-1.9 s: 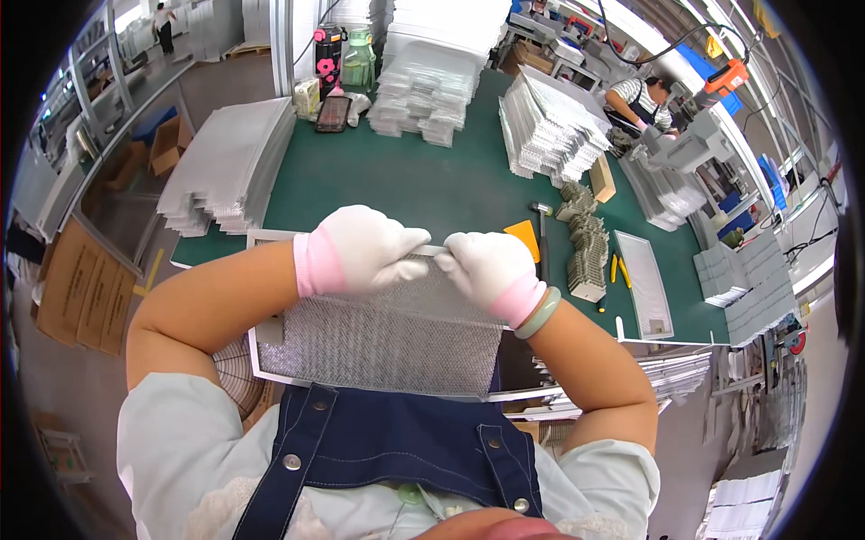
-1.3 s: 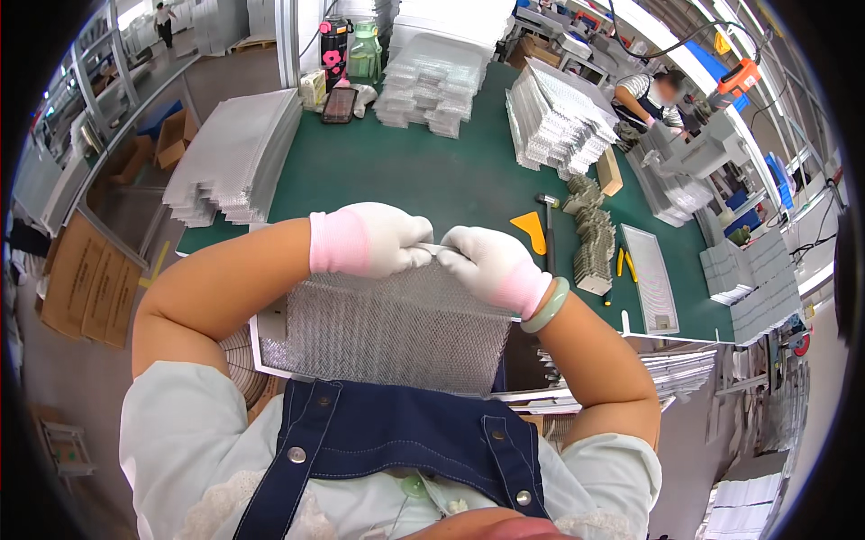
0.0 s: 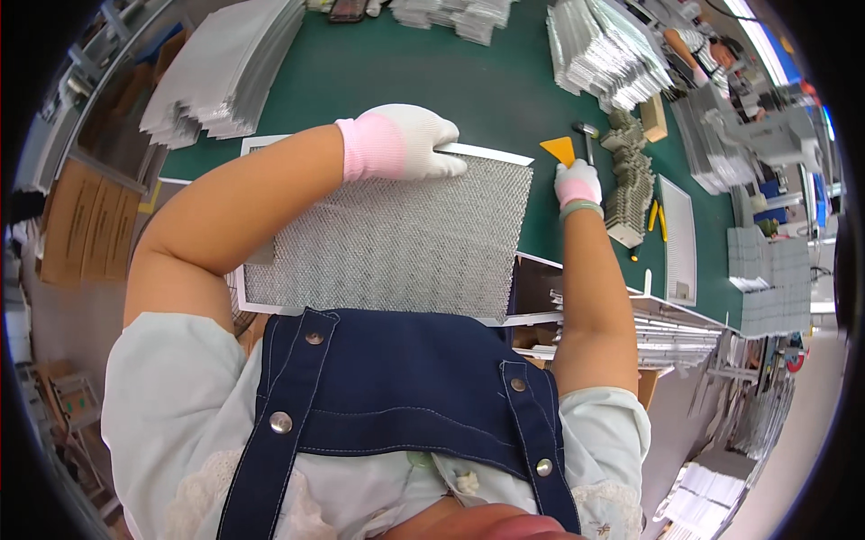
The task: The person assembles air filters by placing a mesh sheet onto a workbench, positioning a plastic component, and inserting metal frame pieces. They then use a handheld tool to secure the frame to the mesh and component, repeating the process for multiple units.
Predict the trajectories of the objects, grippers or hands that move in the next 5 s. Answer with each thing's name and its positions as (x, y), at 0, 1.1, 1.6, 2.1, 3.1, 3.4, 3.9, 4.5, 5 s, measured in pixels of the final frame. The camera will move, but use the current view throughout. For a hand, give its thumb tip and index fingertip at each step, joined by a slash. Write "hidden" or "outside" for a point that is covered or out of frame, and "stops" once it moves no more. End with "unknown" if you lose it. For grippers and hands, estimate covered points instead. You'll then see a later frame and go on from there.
framed metal mesh filter: (385, 236) (375, 255) (383, 236) (393, 211) (556, 160) (480, 317) (549, 117) (538, 108) (524, 81)
orange plastic scraper: (560, 151) (459, 199) (538, 196) stops
left hand: (460, 169)/(432, 155) (432, 213)/(427, 178) (462, 160)/(439, 152) (419, 124)/(412, 113) (430, 192)/(435, 177) (415, 205)/(422, 189) (417, 179)/(420, 160) (456, 80)/(471, 61) outside
right hand: (561, 166)/(574, 169) (471, 212)/(483, 214) (488, 156)/(501, 163) (545, 292)/(558, 227) (542, 218)/(544, 189) (507, 216)/(504, 206) (507, 205)/(510, 186) (507, 202)/(508, 187) (658, 76)/(658, 63)

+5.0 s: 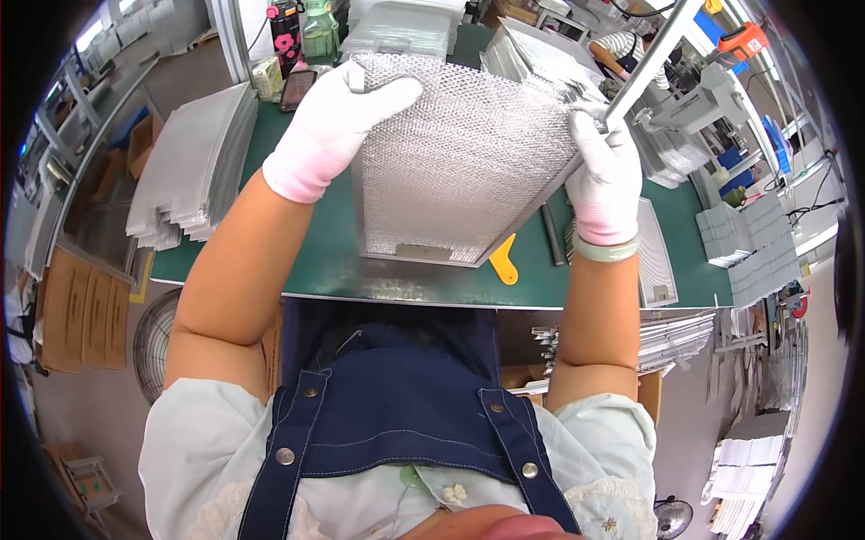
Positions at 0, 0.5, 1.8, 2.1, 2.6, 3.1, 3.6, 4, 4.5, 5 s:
framed metal mesh filter: (453, 165) (451, 162) (437, 238) (437, 238) (440, 246) (426, 251) (418, 258) (438, 245) (440, 151) (459, 145)
black-handled hammer: (550, 229) (550, 229) (550, 229) (550, 229) (550, 229) (550, 229) (550, 229) (550, 229) (550, 229) (540, 203)
left hand: (417, 87)/(426, 74) (420, 90)/(422, 79) (412, 149)/(392, 115) (424, 157)/(399, 118) (414, 170)/(408, 135) (418, 167)/(409, 137) (403, 186)/(398, 155) (418, 195)/(396, 150) (511, 248)/(498, 202) (518, 229)/(513, 200)
right hand: (577, 118)/(575, 103) (557, 114)/(607, 66) (514, 196)/(507, 169) (517, 197)/(510, 171) (519, 204)/(509, 180) (450, 171)/(464, 161) (439, 186)/(449, 168) (463, 171)/(474, 150) (482, 265)/(486, 235) (536, 214)/(543, 208)

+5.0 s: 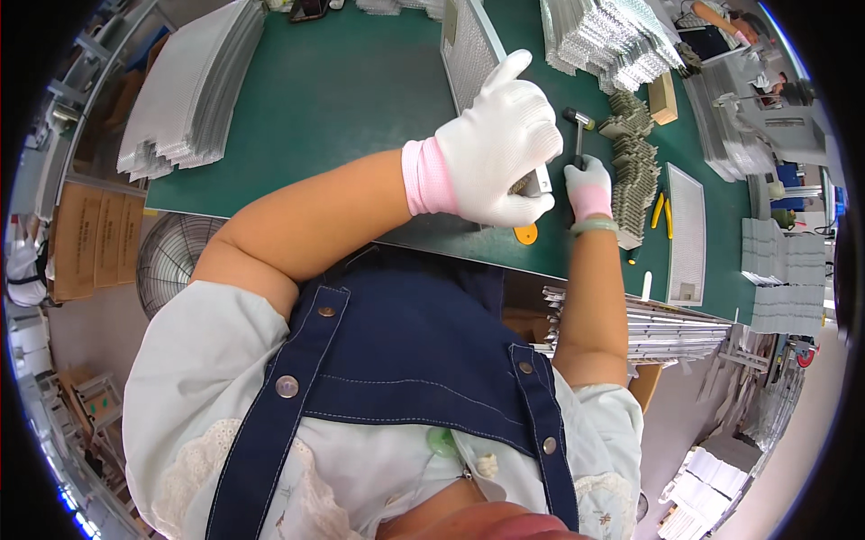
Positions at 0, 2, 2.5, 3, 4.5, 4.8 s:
framed metal mesh filter: (476, 74) (486, 75) (489, 72) (488, 70) (492, 83) (493, 85)
black-handled hammer: (578, 155) (572, 236) stops
gray and orange auto-feed screwdriver: (787, 128) hidden (773, 152) (786, 174) (734, 111) (747, 123)
left hand: (538, 195)/(538, 159) (562, 202)/(574, 161) (584, 207)/(569, 161) (584, 207)/(574, 162) (591, 199)/(576, 159) (588, 204)/(585, 167)

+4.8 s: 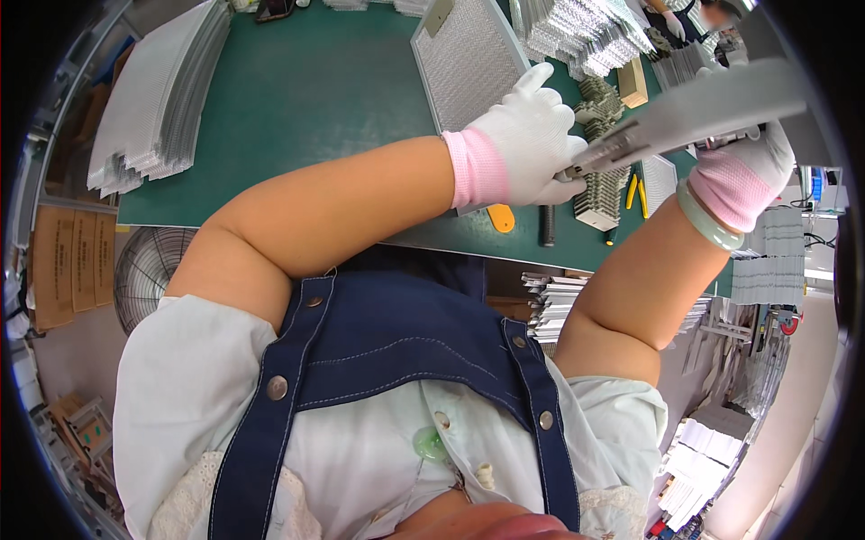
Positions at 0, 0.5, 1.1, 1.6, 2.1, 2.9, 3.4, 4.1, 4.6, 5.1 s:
framed metal mesh filter: (469, 74) (405, 116) (403, 139) (485, 322) (503, 322) (510, 274) (509, 258) (496, 248) (490, 246) (485, 233)
gray and orange auto-feed screwdriver: (723, 105) (718, 104) (686, 150) (675, 157) (619, 149) (708, 171) (721, 162) (661, 74) (678, 73) (685, 31)
left hand: (568, 189)/(563, 153) (497, 211)/(489, 189) (378, 34)/(369, 23) (395, 317)/(416, 309) (434, 314)/(455, 306) (472, 261)/(475, 246) (497, 235)/(480, 211) (503, 219)/(484, 190) (496, 219)/(479, 192) (456, 211)/(459, 187)

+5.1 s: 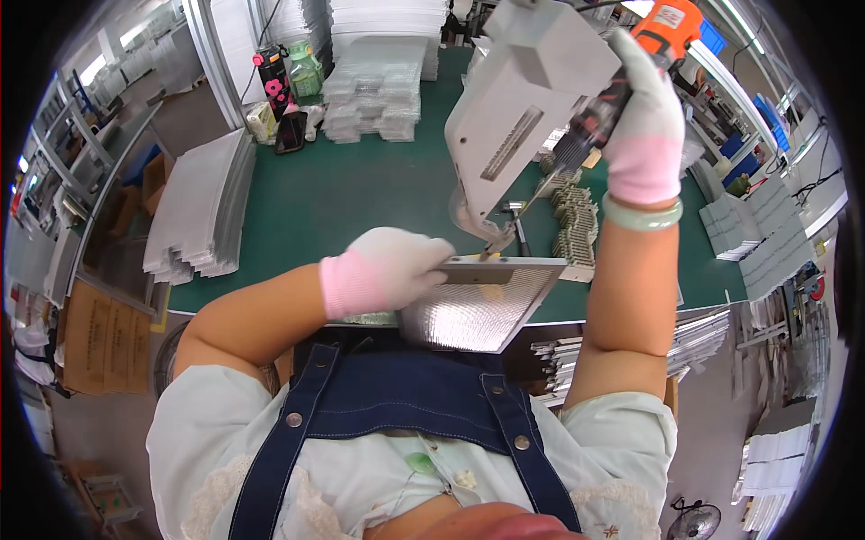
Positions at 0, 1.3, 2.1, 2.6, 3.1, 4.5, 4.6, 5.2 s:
framed metal mesh filter: (473, 302) (398, 252) (401, 252) (401, 252) (401, 252) (560, 231) (594, 229) (648, 255)
gray and orange auto-feed screwdriver: (547, 94) (597, 199) (640, 134) (666, 89) stops
left hand: (438, 280)/(438, 265) (381, 343)/(386, 311) (381, 334)/(389, 295) (380, 338)/(385, 294) (323, 292)/(317, 259) (388, 315)/(390, 284) (379, 312)/(381, 280) (362, 315)/(369, 284)
right hand: (620, 41)/(617, 52) (626, 161)/(628, 163) unknown

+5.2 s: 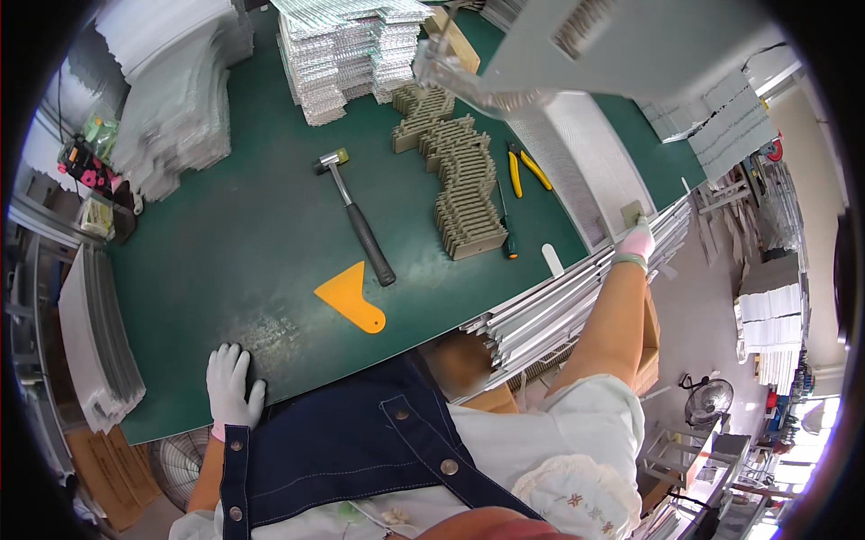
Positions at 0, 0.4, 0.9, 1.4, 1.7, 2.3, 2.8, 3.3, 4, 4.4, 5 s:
notched fine mesh sheet: hidden hidden hidden hidden (100, 325) (93, 346) (143, 263) (240, 286) stops
notched see-through mesh sheet: hidden hidden hidden hidden hidden hidden hidden (133, 129) (118, 77) (85, 160) (179, 280)
left hand: (257, 386)/(244, 354) (254, 386)/(243, 353) (257, 387)/(244, 355) (104, 372)/(85, 357) (90, 378)/(82, 370) (83, 395)/(78, 391) (144, 392)/(125, 376) (120, 179)/(115, 176) (92, 104)/(91, 94) (66, 217)/(72, 177) (170, 382)/(173, 360)
right hand: (644, 216)/(631, 215) (628, 218)/(625, 226) (617, 221)/(620, 230) (623, 225)/(635, 232) (411, 294)/(422, 269) (335, 331)/(328, 309) (316, 310)/(320, 274) (213, 236)/(210, 207) (182, 27)/(198, 7) (186, 97)/(183, 82) (265, 332)/(266, 297)

